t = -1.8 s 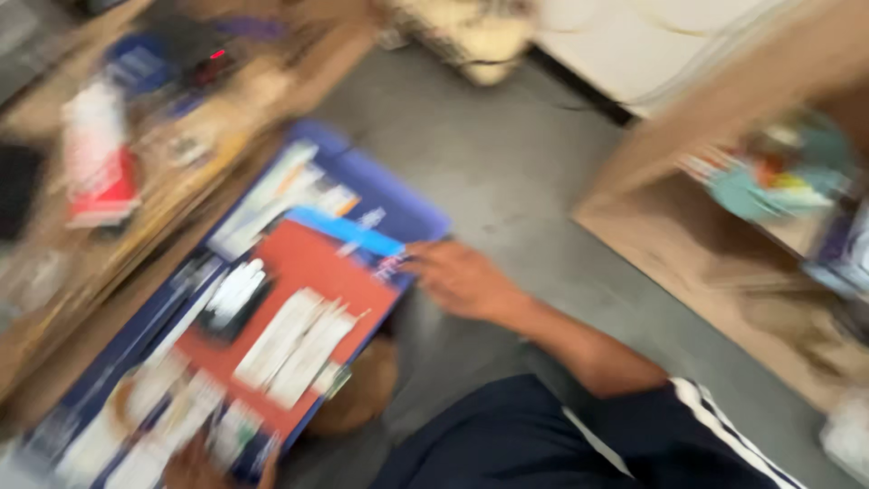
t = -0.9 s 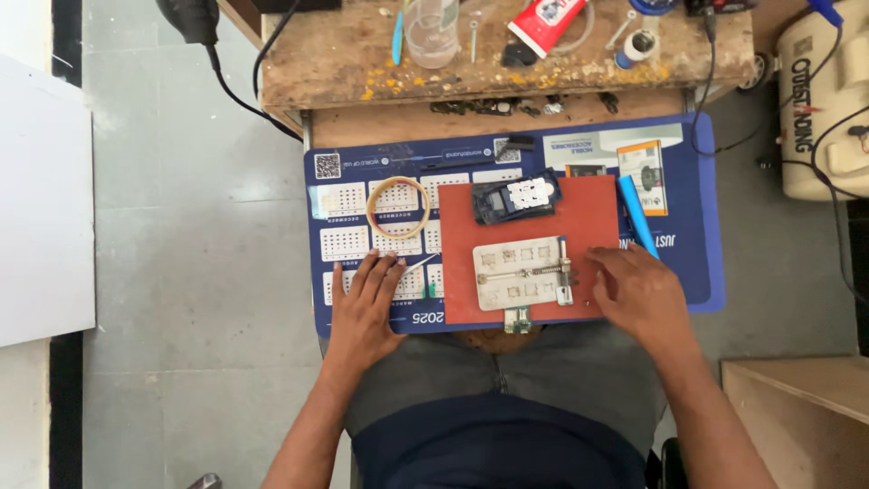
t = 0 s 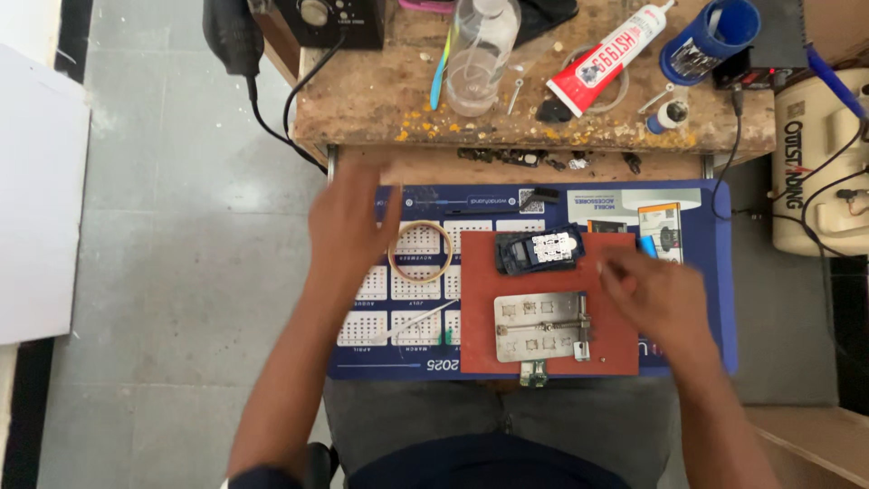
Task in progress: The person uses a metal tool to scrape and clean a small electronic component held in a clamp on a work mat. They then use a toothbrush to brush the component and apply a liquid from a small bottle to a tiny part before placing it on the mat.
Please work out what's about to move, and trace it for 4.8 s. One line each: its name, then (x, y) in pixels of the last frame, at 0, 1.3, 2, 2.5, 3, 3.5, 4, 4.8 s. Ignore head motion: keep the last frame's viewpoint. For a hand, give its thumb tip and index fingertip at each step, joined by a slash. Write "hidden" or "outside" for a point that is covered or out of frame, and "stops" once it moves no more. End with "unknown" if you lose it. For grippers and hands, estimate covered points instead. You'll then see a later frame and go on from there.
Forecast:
blue and green toothbrush: (444, 57) (307, 218) (312, 219) (309, 215) (446, 224) (661, 361) (572, 405) (562, 407)
clear spray bottle: (479, 54) (414, 229) (419, 219) (467, 95) hidden hidden hidden hidden
left hand: (397, 191)/(389, 167) (280, 300)/(278, 292) (286, 304)/(283, 292) (296, 299)/(292, 285) (429, 298)/(429, 282) (529, 376)/(539, 336) stops
right hand: (602, 263)/(604, 250) (379, 224)/(380, 145) (384, 214)/(392, 139) (445, 85)/(490, 35) (539, 171)/(584, 99) (648, 364)/(644, 330) (576, 416)/(554, 401) (589, 429)/(556, 408)

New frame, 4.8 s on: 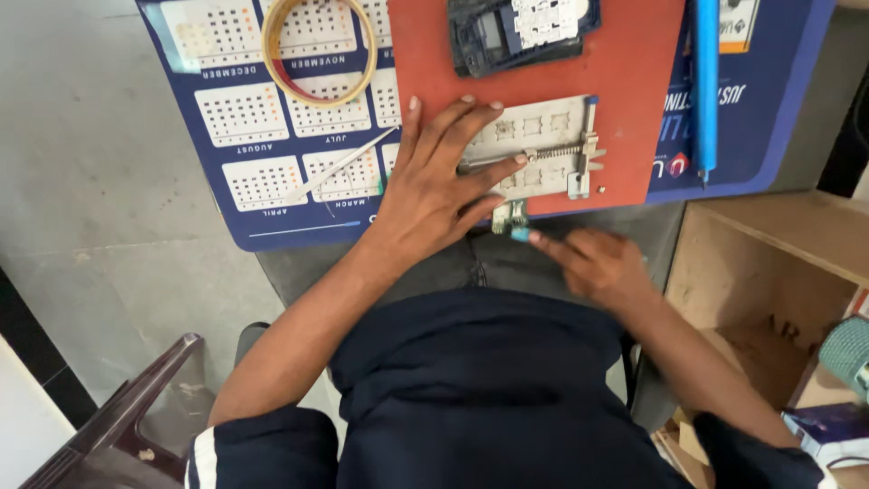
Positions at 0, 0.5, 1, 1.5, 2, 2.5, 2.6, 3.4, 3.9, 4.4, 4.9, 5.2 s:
blue and green toothbrush: (540, 238) (552, 241) (536, 236) (548, 232) (558, 233) (544, 244) (537, 229) (548, 242) (566, 234) (583, 233) (574, 238) (576, 236)
right hand: (568, 252)/(534, 237) (581, 249)/(547, 236) (563, 238)/(532, 232) (573, 239)/(544, 226) (585, 239)/(557, 230) (575, 250)/(552, 232) (569, 248)/(546, 227) (574, 249)/(547, 226) (565, 237)/(536, 226) (577, 235)/(547, 222) (569, 242)/(538, 224) (565, 231)/(542, 221)

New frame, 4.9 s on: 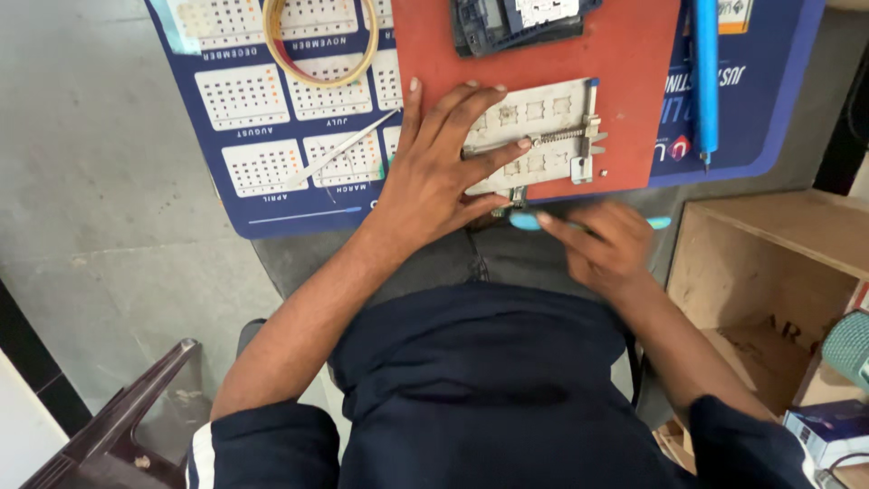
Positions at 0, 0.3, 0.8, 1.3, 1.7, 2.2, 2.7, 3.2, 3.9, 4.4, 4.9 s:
blue and green toothbrush: (577, 224) (579, 222) (569, 227) (648, 58) (655, 73) stops
tiny metal component: (604, 173) (604, 173) (604, 173) (604, 173) (604, 173) (595, 177) (584, 229) (586, 253) stops
left hand: (499, 209)/(525, 147) (501, 207)/(526, 145) (500, 197)/(522, 147) (497, 188)/(517, 132) (494, 201)/(512, 137) (500, 192)/(516, 150) (565, 252)/(574, 216) (564, 263)/(574, 246) (573, 279)/(578, 256) (573, 270)/(572, 255) (571, 267)/(569, 253)
right hand: (570, 234)/(540, 215) (567, 222)/(544, 211) (565, 235)/(540, 219) (645, 87)/(626, 66) (600, 194)/(608, 166) (596, 180)/(600, 167) (580, 231)/(593, 198) (578, 252)/(605, 222) (571, 268)/(603, 240) (575, 261)/(589, 238) (574, 262)/(589, 241)

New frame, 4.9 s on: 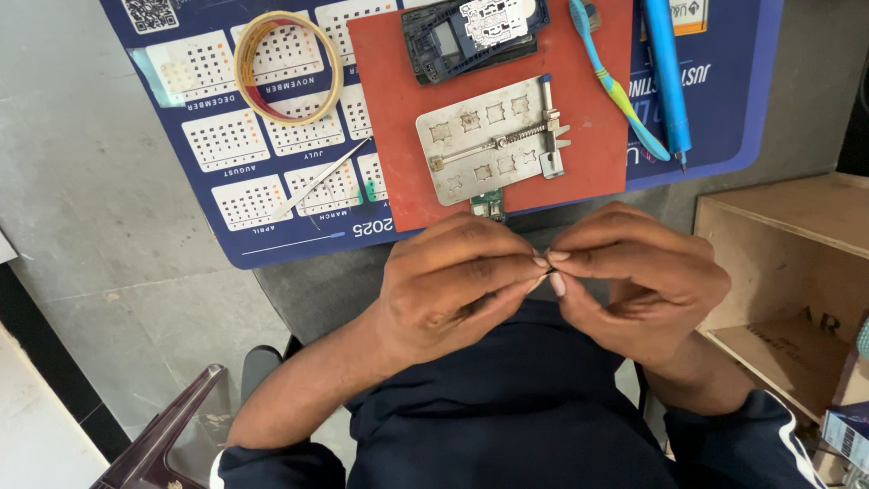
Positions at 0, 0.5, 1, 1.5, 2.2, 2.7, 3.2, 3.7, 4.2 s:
tiny metal component: (549, 269) (547, 268) (545, 265) (547, 275) (549, 284) (553, 289) (554, 297) stops
left hand: (544, 278)/(538, 264) (542, 278)/(538, 267) (532, 276)/(531, 262) (538, 277)/(536, 265) (540, 292)/(539, 277) (543, 300)/(545, 281) (544, 305)/(547, 284) (539, 307)/(542, 287) (541, 306)/(541, 293)
right hand: (550, 273)/(560, 251) (547, 268)/(558, 257) (552, 274)/(564, 247) (543, 272)/(564, 267) (539, 291)/(560, 276) (548, 278)/(562, 264) (540, 276)/(561, 265) (537, 284)/(561, 268) (539, 287)/(558, 276)

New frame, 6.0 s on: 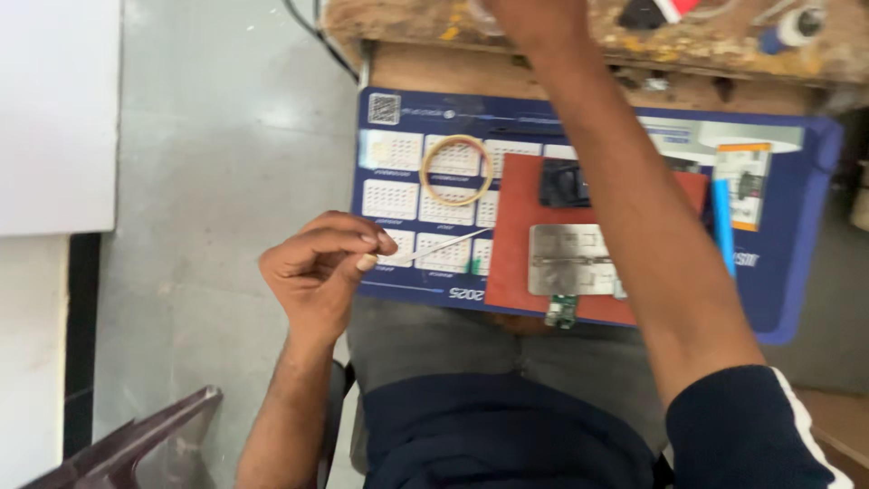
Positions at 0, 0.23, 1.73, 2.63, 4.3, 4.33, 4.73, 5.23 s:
clear spray bottle: hidden (496, 98) (408, 285) (411, 302) hidden hidden hidden hidden
tiny metal component: (379, 254) (333, 252) (354, 266) (360, 270) hidden hidden hidden hidden
left hand: (376, 252)/(372, 245) (327, 249)/(320, 242) (350, 263)/(342, 250) (363, 267)/(349, 264) (261, 227)/(273, 236) (249, 219)/(262, 225) (205, 257)/(203, 258) (210, 241)/(216, 233)

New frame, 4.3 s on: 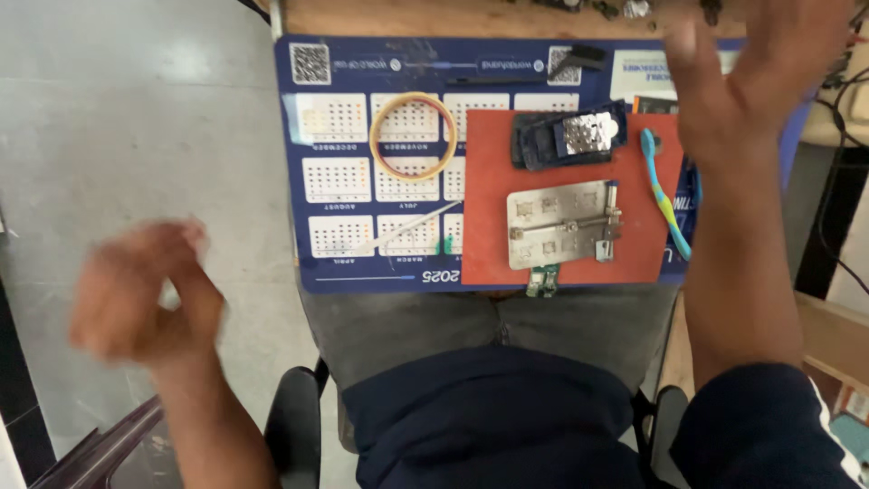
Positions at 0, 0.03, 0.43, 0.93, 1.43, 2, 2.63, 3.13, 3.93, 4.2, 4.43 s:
metal PCB clamp holder: (563, 224) (563, 224) (563, 224) (563, 224) (558, 224) (720, 143) (752, 131) stops
green phone circuit board: (543, 281) (543, 281) (543, 281) (543, 281) (543, 281) (543, 281) (543, 281) (534, 265) (547, 283) (633, 234) (595, 209)
tiny metal component: hidden hidden hidden hidden (293, 238) (326, 252) (378, 262) (471, 253) stops
left hand: (175, 236)/(194, 246) (158, 227)/(178, 231) (117, 273)/(113, 276) (118, 250)/(124, 241) (281, 235)/(280, 241) (317, 244)/(316, 252) (370, 259)/(370, 264) (459, 282)/(462, 276) (459, 287)/(457, 284) stops

